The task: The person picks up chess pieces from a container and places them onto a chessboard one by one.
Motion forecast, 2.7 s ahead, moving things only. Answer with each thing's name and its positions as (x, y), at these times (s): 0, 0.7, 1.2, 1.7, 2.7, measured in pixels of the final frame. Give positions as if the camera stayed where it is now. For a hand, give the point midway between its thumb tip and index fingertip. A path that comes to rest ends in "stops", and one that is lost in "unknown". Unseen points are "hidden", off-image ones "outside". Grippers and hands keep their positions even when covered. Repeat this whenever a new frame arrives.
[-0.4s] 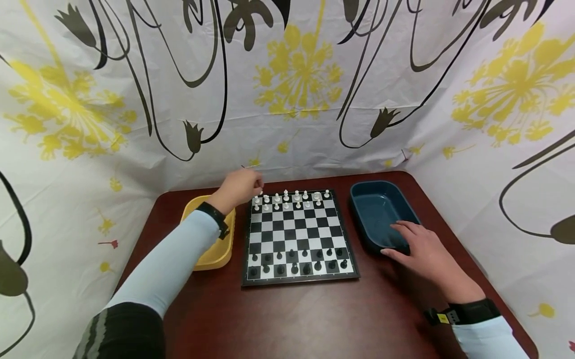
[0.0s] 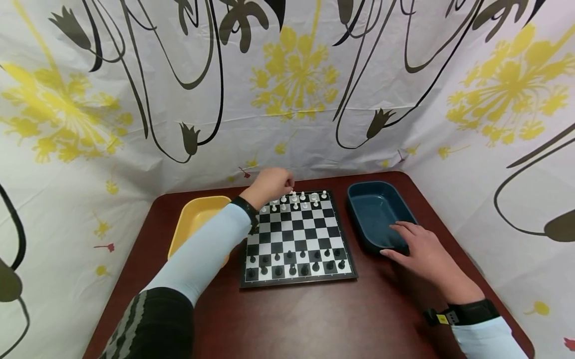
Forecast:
white chess pawn: (291, 191) hidden hidden hidden (325, 202)
left hand: (295, 188) (324, 189) (330, 196) (332, 200) (299, 193)

